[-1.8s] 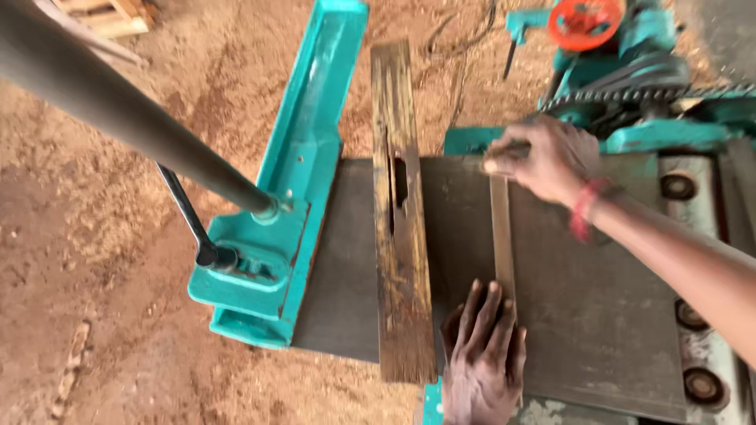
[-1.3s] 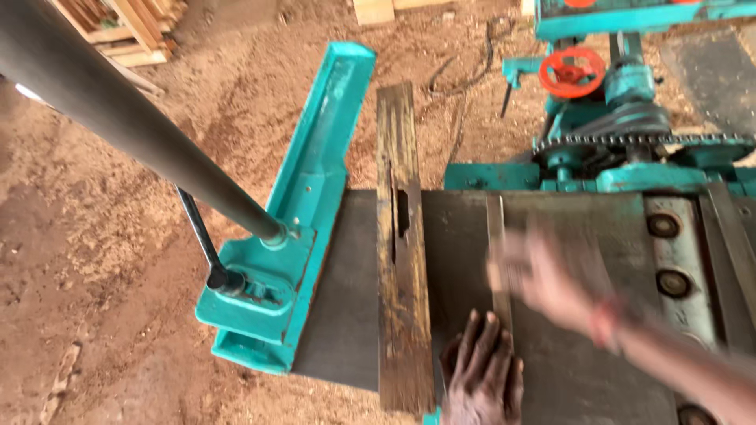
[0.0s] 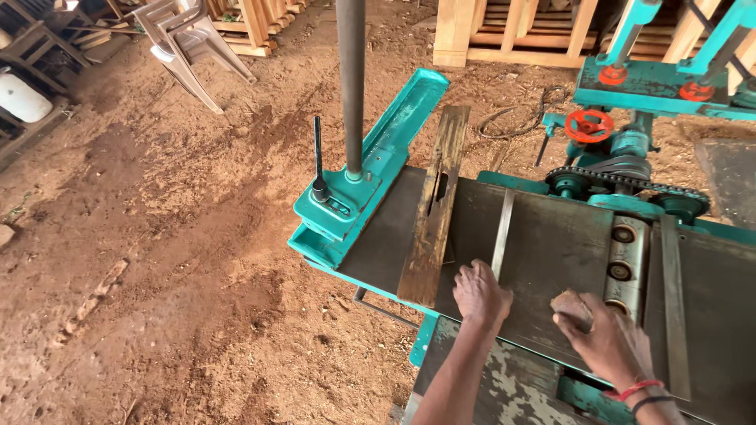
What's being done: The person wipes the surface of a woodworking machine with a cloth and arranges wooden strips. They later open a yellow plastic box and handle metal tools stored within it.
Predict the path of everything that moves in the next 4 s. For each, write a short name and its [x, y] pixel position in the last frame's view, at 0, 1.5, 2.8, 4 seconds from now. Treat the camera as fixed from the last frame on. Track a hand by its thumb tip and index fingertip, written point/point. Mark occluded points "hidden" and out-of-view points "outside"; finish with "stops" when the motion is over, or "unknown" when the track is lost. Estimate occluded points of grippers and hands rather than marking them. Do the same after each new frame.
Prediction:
flat steel planer blade: [501, 242] outside outside outside
brown sharpening stone: [572, 307] outside outside outside
left hand: [499, 290]/[476, 267] outside outside outside
right hand: [557, 318]/[575, 300] outside outside outside

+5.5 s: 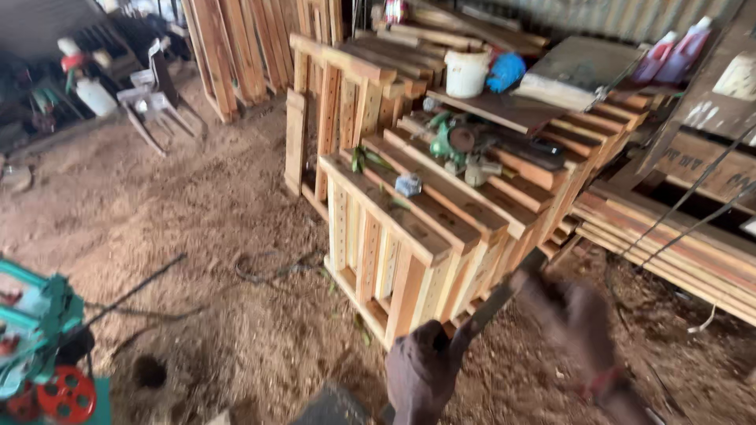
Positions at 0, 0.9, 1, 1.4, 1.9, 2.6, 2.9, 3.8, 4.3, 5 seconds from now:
flat steel planer blade: [496, 301] [480, 290] [480, 299] [415, 309] [284, 334] [112, 285] [55, 302] [75, 381] outside outside
brown sharpening stone: [529, 283] [487, 319] [511, 288] [466, 259] [320, 339] [171, 284] [144, 287] [70, 402] outside outside
left hand: [476, 329]/[444, 364] [459, 327]/[431, 367] [460, 331]/[434, 365] [401, 341]/[387, 364] [278, 389]/outside [107, 331]/[117, 371] [47, 335]/[59, 372] [50, 422]/outside outside outside
right hand: [523, 293]/[535, 313] [481, 318]/[505, 339] [502, 287]/[522, 306] [447, 274]/[478, 306] [317, 363]/[339, 346] [162, 292]/[197, 296] [133, 300]/[160, 307] [59, 406]/[64, 409] outside outside

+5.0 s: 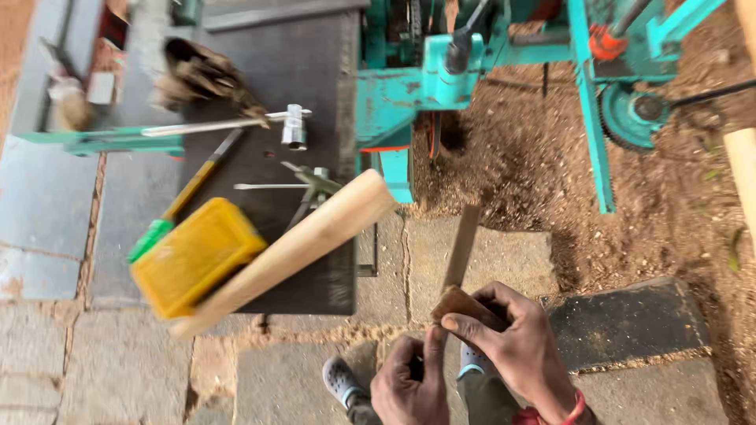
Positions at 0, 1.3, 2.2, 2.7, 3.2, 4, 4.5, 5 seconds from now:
flat steel planer blade: [455, 277] outside outside outside outside outside outside outside
brown sharpening stone: [463, 309] outside outside outside [350, 3] [357, 26] [343, 24] [349, 32]
left hand: [435, 333]/[427, 357] [113, 20]/[133, 56] outside/[196, 1] outside outside [352, 5]/outside [368, 17]/[379, 15] outside
right hand: [452, 324]/[463, 313] [185, 11]/[214, 43] [262, 53]/[270, 68] outside [359, 21]/[364, 34] [359, 39]/[373, 56] [344, 35]/[365, 50] [347, 43]/[364, 59]

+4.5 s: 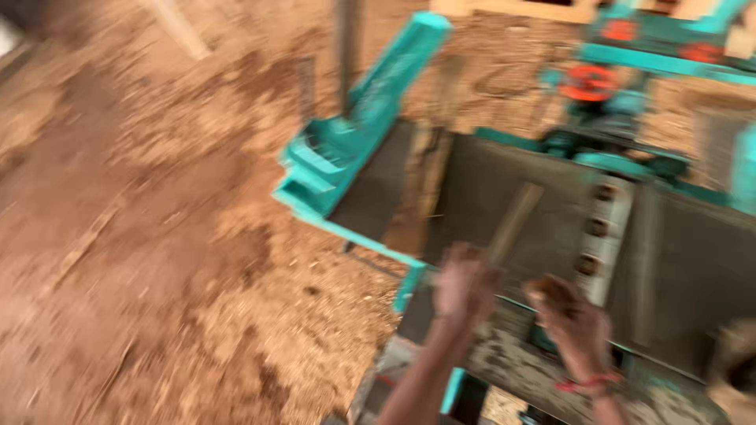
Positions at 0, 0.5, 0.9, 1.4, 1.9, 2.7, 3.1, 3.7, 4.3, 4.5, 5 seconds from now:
brown sharpening stone: [553, 294] [545, 292] hidden hidden hidden hidden [541, 283] stops
teal machine fence with steel rod: [354, 124] [354, 124] [354, 124] [355, 132] [370, 170] [368, 127] [369, 127] [348, 111] stops
crumpled brown cloth: [735, 368] [735, 368] [735, 368] [735, 368] [735, 368] [735, 368] [735, 368] [735, 368] outside [701, 315] [714, 311]
left hand: [489, 274]/[482, 261] [424, 234]/[391, 202] [327, 173]/[265, 160] [333, 165]/[309, 164] [346, 212]/[319, 205] [290, 184]/[270, 172] [306, 193]/[278, 183] [566, 329]/[565, 299] outside [701, 343]/[697, 289] outside/[744, 277]
right hand: [540, 300]/[546, 281] [541, 300]/[541, 287] [446, 158]/[423, 143] [371, 72]/[379, 82] [434, 127]/[438, 141] [372, 84]/[384, 81] [373, 151]/[387, 131] outside outside outside outside

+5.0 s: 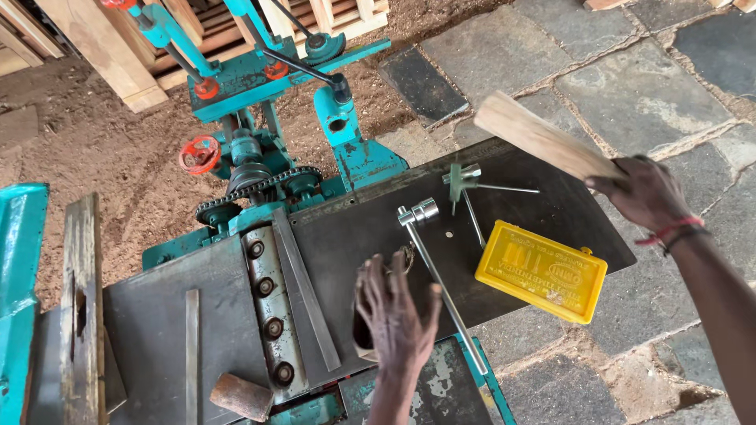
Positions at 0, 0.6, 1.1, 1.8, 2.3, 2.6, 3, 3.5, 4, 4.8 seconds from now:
yellow plastic box: [541, 272] [528, 268] [546, 271] outside outside outside outside outside outside outside
tapered wooden club: [561, 148] [567, 192] [567, 192] [567, 192] hidden hidden hidden hidden hidden hidden
crumpled brown cloth: [380, 307] [393, 318] [430, 274] [437, 277] stops
chrome T-handle socket wrench: [441, 289] [415, 281] [460, 256] [456, 270] [456, 270] [456, 270] [456, 270] [456, 270] [456, 270] hidden
flat red plastic tool: hidden hidden hidden hidden hidden hidden outside outside [283, 424] outside
left hand: [439, 286]/[397, 254] [407, 262]/[381, 234] [464, 240]/[437, 215] outside/[333, 379] outside/[293, 416] [241, 421]/[298, 404] [304, 401]/[304, 386] outside [238, 387]/[236, 404] outside
right hand: [587, 186]/[611, 190] [532, 312]/[529, 221] [527, 281]/[549, 216] outside/[362, 401] outside [315, 424]/[333, 418] outside outside [330, 417]/[336, 412] outside/[310, 422]

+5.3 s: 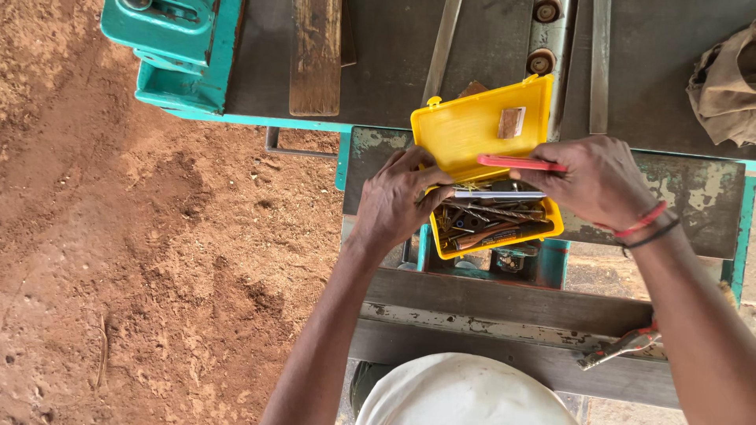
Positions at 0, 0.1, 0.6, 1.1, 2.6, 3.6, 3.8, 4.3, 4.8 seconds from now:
yellow plastic box: [490, 195] [491, 193] [491, 192] [488, 191] [484, 188] [486, 197] [486, 197] [488, 195] [512, 207]
flat red plastic tool: [522, 163] [524, 173] [557, 141] [527, 189] [516, 199] [480, 216] [479, 216] [466, 210] hidden
slim silver metal tool: [499, 194] [498, 193] [501, 192] [503, 215] [469, 195] [488, 191] [488, 191] [488, 191] hidden
left hand: [452, 195]/[450, 180] [451, 193]/[449, 179] [451, 195]/[444, 185] [438, 226]/[443, 215] [471, 210]/[450, 193] [437, 183]/[421, 173] [428, 163]/[411, 133] [428, 161]/[428, 139] [449, 249]/[461, 200]
right hand: [518, 183]/[515, 166] [515, 207]/[504, 176] [544, 157]/[555, 165] [524, 213]/[517, 194] [529, 203]/[520, 191] [497, 218]/[499, 209] [499, 213]/[500, 200] [501, 216]/[500, 213] [594, 220]/[577, 213]

